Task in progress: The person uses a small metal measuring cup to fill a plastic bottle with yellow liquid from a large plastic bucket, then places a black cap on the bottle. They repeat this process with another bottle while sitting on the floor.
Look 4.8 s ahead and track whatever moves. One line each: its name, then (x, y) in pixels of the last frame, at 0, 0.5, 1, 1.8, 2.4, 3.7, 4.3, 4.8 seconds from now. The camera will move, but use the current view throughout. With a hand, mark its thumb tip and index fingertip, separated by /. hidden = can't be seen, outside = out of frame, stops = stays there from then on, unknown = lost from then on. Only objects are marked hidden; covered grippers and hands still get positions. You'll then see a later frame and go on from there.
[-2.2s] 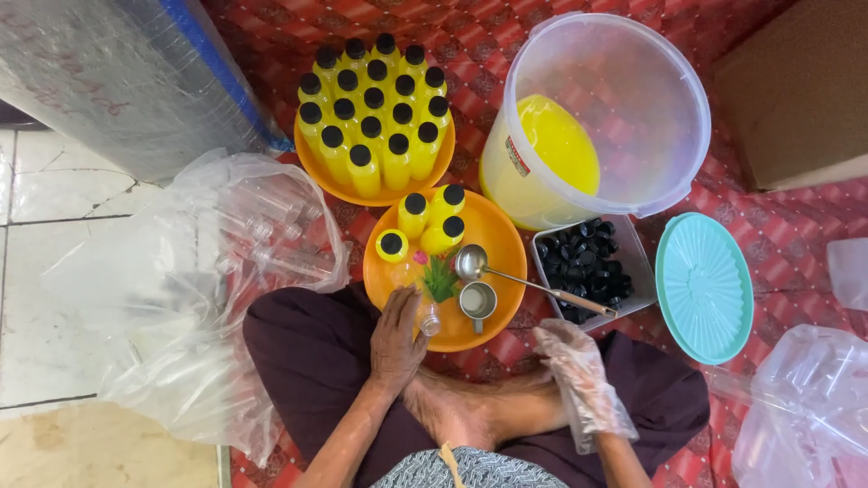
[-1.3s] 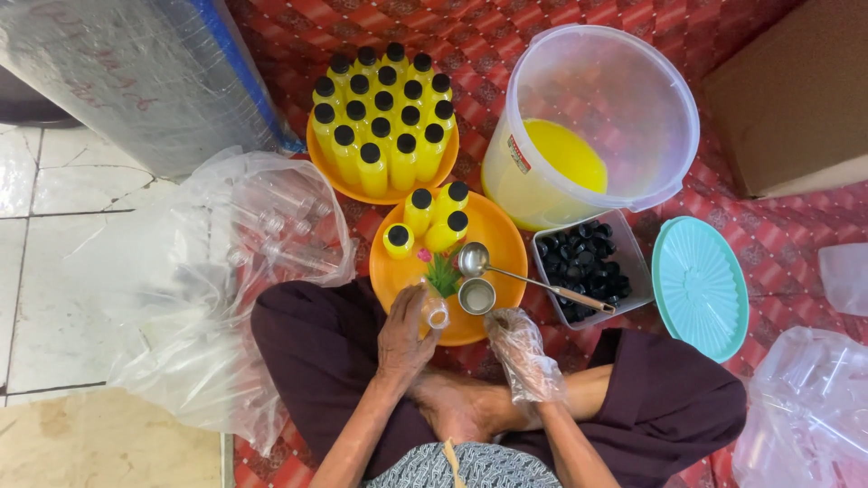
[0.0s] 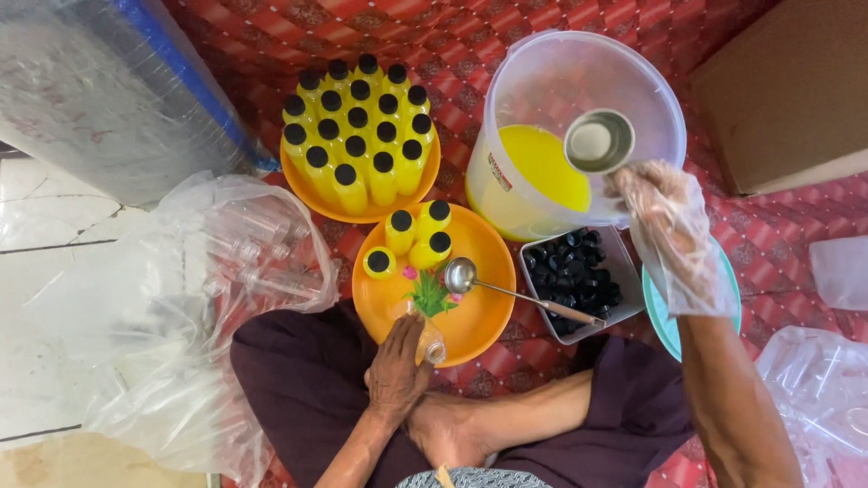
small metal measuring cup: (598, 142) (535, 135) (533, 140) (564, 106) (532, 246) (464, 283) (470, 281) (474, 280)
uncapped clear plastic bottle: (427, 339) (426, 335) (429, 336) (422, 327) (425, 308) (429, 303) stops
left hand: (421, 362)/(421, 320) (418, 353)/(419, 313) (423, 346)/(422, 316) (428, 335)/(412, 304) (436, 318)/(413, 287) (446, 309)/(423, 282) stops
right hand: (615, 175)/(611, 185) (568, 127)/(575, 132) (524, 122)/(524, 133) (585, 133)/(590, 126) (554, 265)/(548, 270) (480, 302)/(472, 301) (485, 304)/(478, 306) (495, 308)/(492, 312)

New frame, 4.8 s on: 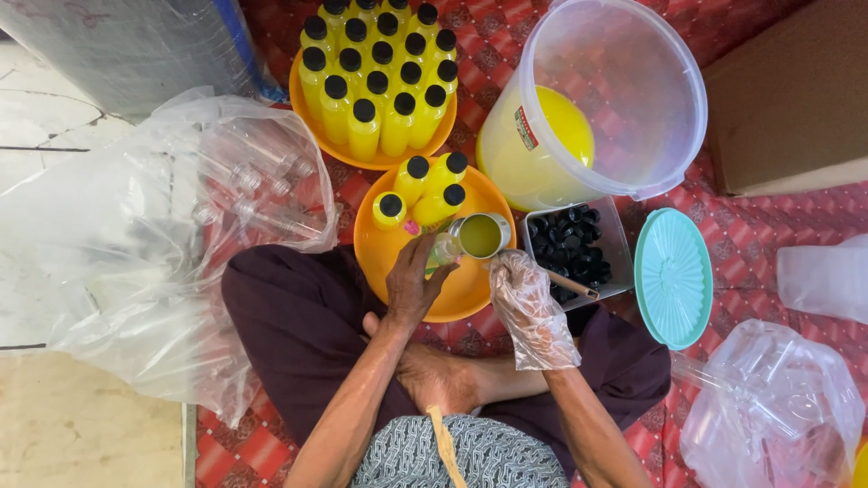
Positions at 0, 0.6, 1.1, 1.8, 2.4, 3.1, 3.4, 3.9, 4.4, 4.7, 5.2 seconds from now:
right hand: (500, 266)/(495, 270) (503, 276)/(498, 279) (502, 275)/(497, 279) (500, 272)/(496, 277) (500, 274)/(496, 280) (501, 279)/(496, 285) (501, 280)/(496, 286) stops

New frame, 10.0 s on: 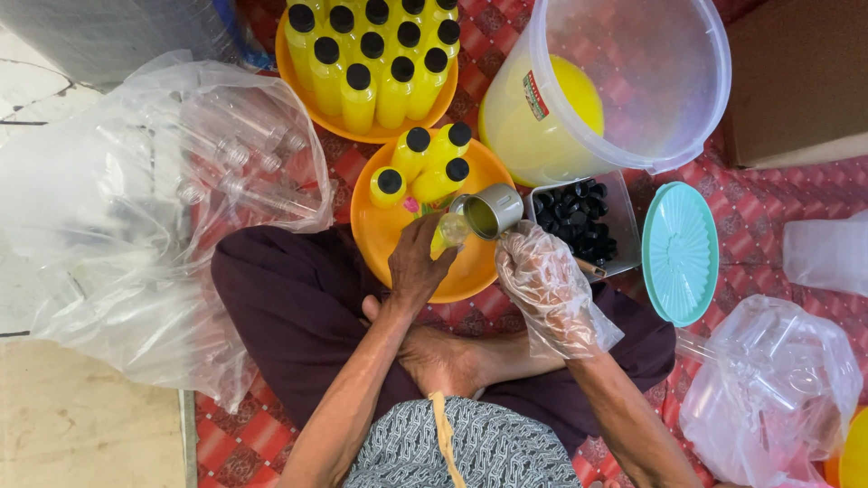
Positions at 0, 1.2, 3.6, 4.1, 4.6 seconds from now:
small metal measuring cup: (491, 211) (522, 216) (571, 83) (603, 27) (626, 115)
uncapped clear plastic bottle: (448, 235) (439, 243) hidden (417, 270) (425, 261)
right hand: (508, 258)/(506, 269) (521, 246)/(510, 245) (570, 78)/(556, 71) (619, 71)/(614, 74) (635, 182)/(653, 190)

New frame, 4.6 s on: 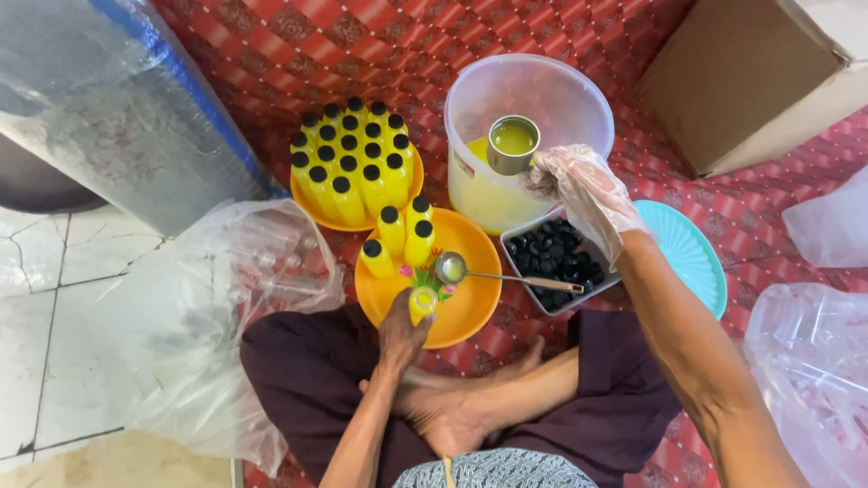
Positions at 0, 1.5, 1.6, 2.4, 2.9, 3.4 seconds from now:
small metal measuring cup: (513, 144) (474, 228) (469, 232) stops
uncapped clear plastic bottle: (422, 305) (436, 273) (437, 272) (444, 268) stops
left hand: (431, 318)/(411, 289) (450, 286)/(429, 264) (453, 285)/(433, 262) (457, 280)/(437, 256) stops
right hand: (544, 188)/(556, 188) (474, 243)/(480, 241) (468, 240)/(474, 239) (479, 252)/(484, 255) (488, 254)/(485, 259) (488, 257)/(487, 259)

